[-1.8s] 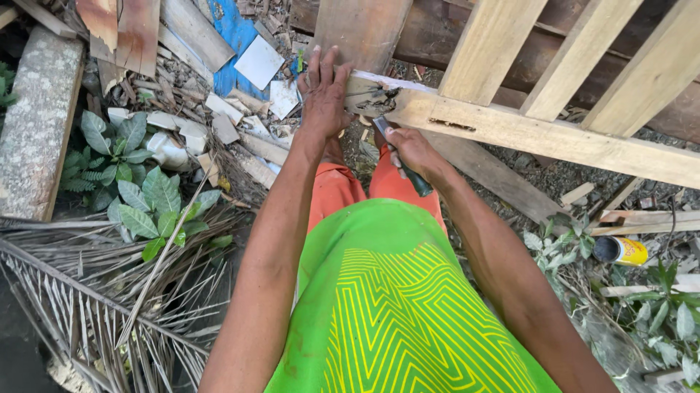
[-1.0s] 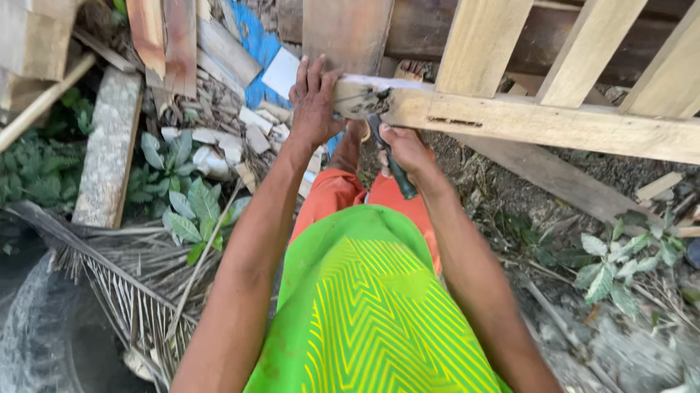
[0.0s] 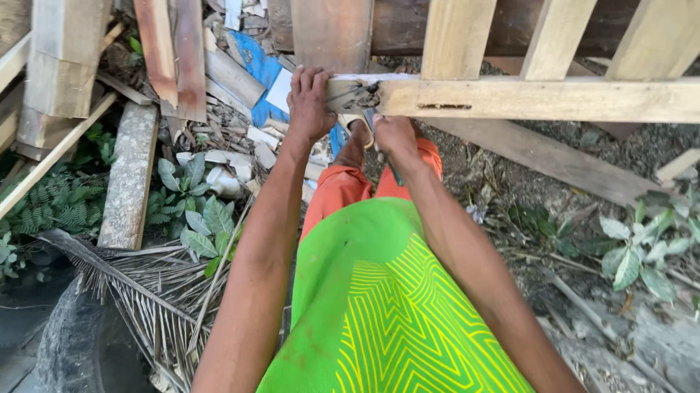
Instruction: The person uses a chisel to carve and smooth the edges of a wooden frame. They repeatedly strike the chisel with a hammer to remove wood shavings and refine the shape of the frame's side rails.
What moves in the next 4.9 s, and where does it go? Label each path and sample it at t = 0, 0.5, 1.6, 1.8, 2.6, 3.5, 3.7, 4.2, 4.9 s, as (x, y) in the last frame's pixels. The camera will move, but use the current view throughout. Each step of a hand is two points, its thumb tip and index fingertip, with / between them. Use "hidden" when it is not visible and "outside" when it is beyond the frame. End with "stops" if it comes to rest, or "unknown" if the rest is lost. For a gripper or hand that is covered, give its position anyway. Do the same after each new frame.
chisel with dark green handle: (385, 148) (381, 161) (402, 168) (386, 156) (391, 143) (386, 131) (386, 127) (391, 154) (398, 148)
left hand: (331, 113)/(329, 74) (328, 118)/(328, 79) (338, 148)/(340, 142) (323, 169)/(320, 161) (379, 116)/(379, 120) (372, 109)/(366, 93) (372, 110)/(367, 92) (374, 117)/(365, 117) (380, 116)/(371, 122)
right hand: (378, 114)/(376, 134) (375, 121)/(371, 128) (397, 158)/(395, 161) (382, 144)/(378, 154) (383, 119)/(382, 133) (385, 127)/(388, 132) (381, 129)/(385, 130) (383, 129)/(379, 144) (385, 122)/(386, 139)

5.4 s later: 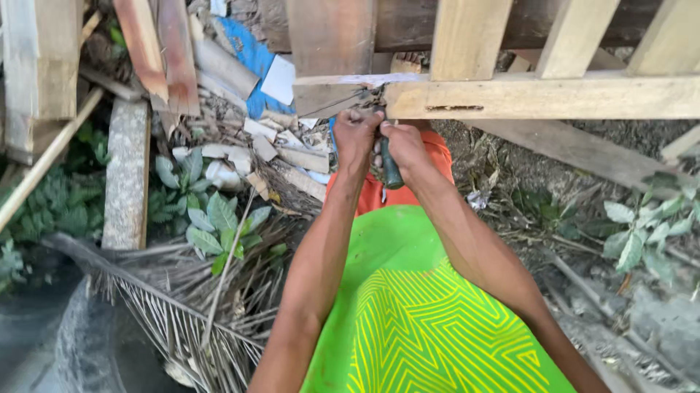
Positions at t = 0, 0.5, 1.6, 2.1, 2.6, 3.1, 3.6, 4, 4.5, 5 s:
chisel with dark green handle: (386, 151) (379, 139) (393, 141) (417, 158) (411, 169) (412, 162) (420, 144) (413, 142) (423, 136) (450, 108)
left hand: (379, 113)/(364, 121) (368, 118)/(357, 126) (385, 111)/(374, 93) (352, 174)/(349, 164) (370, 147)/(363, 138) (365, 134)/(366, 118) (370, 154)/(377, 122) (376, 126)/(374, 99) (377, 110)/(373, 92) (385, 95)/(385, 94)
right hand: (384, 124)/(380, 140) (377, 124)/(378, 134) (389, 142)/(394, 142) (415, 159)/(415, 161) (406, 155)/(405, 164) (405, 145)/(403, 154) (414, 132)/(412, 140) (408, 131)/(408, 140) (416, 126)/(418, 137) (443, 108)/(443, 114)

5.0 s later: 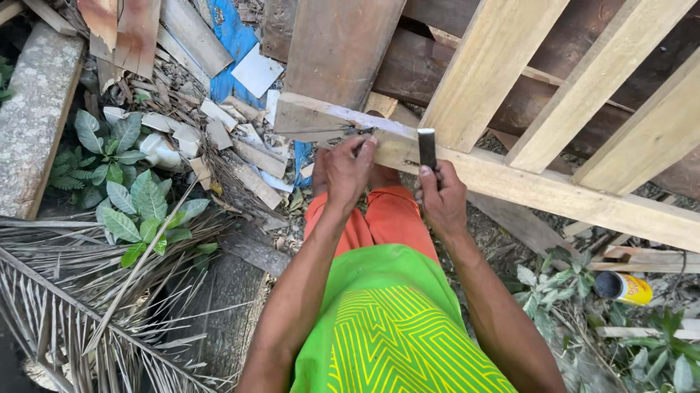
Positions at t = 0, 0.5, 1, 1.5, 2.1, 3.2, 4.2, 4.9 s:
chisel with dark green handle: (429, 170) (440, 172) (446, 174) (420, 174) (348, 189) (329, 165) stops
left hand: (372, 139)/(371, 136) (368, 129)/(372, 143) (375, 120)/(376, 137) (370, 133)/(373, 142) (338, 167)/(338, 156) (348, 136)/(349, 139) (347, 133)/(337, 149) (346, 138)/(337, 153)
right hand: (423, 169)/(421, 173) (435, 171)/(435, 166) (439, 171)/(440, 166) (418, 179)/(416, 175) (352, 181)/(343, 174) (351, 148)/(329, 157) (347, 147)/(323, 151) (349, 152)/(326, 159)

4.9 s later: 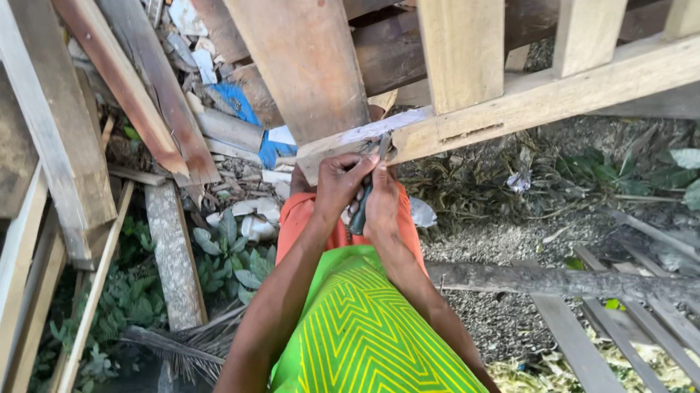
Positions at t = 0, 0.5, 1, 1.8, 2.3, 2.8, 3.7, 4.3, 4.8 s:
chisel with dark green handle: (369, 184) (366, 188) (356, 181) (406, 181) (419, 189) (411, 180) (398, 223) (401, 174) (401, 193)
left hand: (370, 157)/(371, 174) (372, 158)/(377, 161) (363, 165)/(369, 154) (382, 177)/(386, 162) (376, 179)/(380, 146) (369, 205)/(373, 174) (353, 230)/(357, 212) (365, 214)/(369, 192) (361, 197)/(369, 172)
right hand: (383, 164)/(366, 184) (384, 168)/(363, 185) (379, 162)/(358, 148) (399, 148)/(396, 169) (410, 180)/(416, 195) (405, 179)/(415, 181) (389, 205)/(391, 216) (393, 174)/(404, 180) (397, 189)/(407, 192)

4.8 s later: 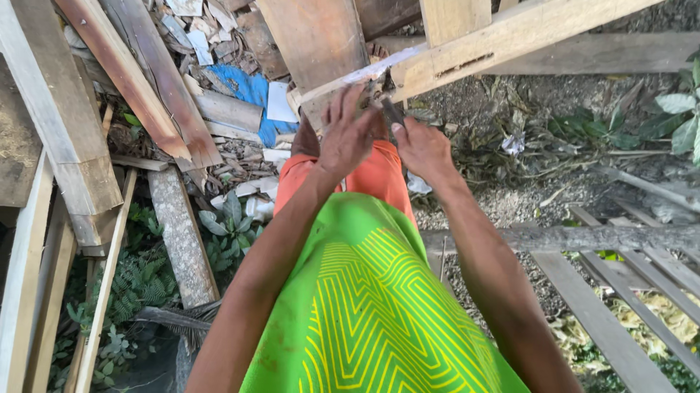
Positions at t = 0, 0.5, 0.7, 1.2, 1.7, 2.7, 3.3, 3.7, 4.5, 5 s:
chisel with dark green handle: (402, 130) (394, 137) (384, 127) (359, 145) (364, 135) (400, 151) (406, 136) (407, 144) (376, 160) (373, 157)
left hand: (366, 134)/(373, 106) (362, 134)/(358, 113) (370, 128)/(368, 116) (370, 119)/(366, 111) (368, 115)/(368, 113) (386, 125)/(382, 93) (394, 93)/(389, 87) (342, 171)/(346, 167) (354, 155)/(354, 147) (368, 131)/(373, 137)
right hand: (399, 125)/(408, 130) (388, 129)/(393, 135) (384, 128)/(381, 134) (361, 137)/(368, 118) (362, 131)/(370, 110) (399, 146)/(414, 127) (405, 138)/(417, 115) (403, 146)/(406, 124) (374, 147)/(373, 131) (368, 163)/(377, 144)

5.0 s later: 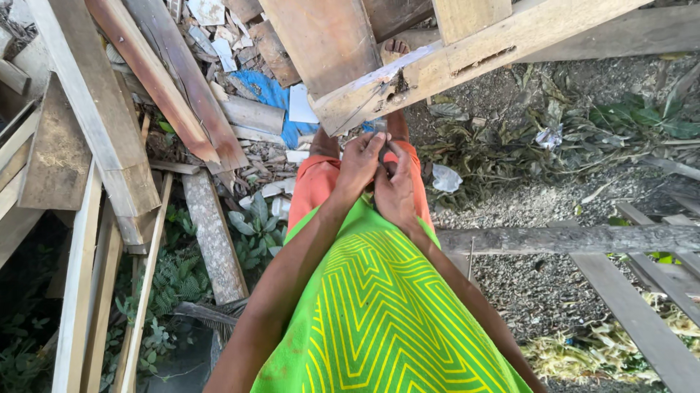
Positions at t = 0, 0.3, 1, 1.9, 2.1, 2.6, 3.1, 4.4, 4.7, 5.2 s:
chisel with dark green handle: (384, 160) (377, 148) (388, 136) (435, 176) (417, 156) (415, 154) (396, 141) (397, 127) (379, 118) (464, 77)
left hand: (379, 134)/(385, 139) (376, 130)/(380, 132) (384, 121)/(383, 126) (387, 118)/(393, 100) (354, 179)/(359, 169) (372, 166)/(370, 127) (336, 185)/(334, 160) (337, 135)/(323, 98) (339, 126)/(323, 102) (337, 124)/(341, 88)
right hand: (379, 167)/(389, 147) (382, 155)/(377, 157) (394, 141)/(389, 143) (440, 170)/(425, 174) (417, 158)/(412, 157) (410, 155)/(412, 153) (396, 146)/(397, 145) (377, 128)/(384, 129) (365, 124)/(375, 123) (439, 85)/(470, 73)

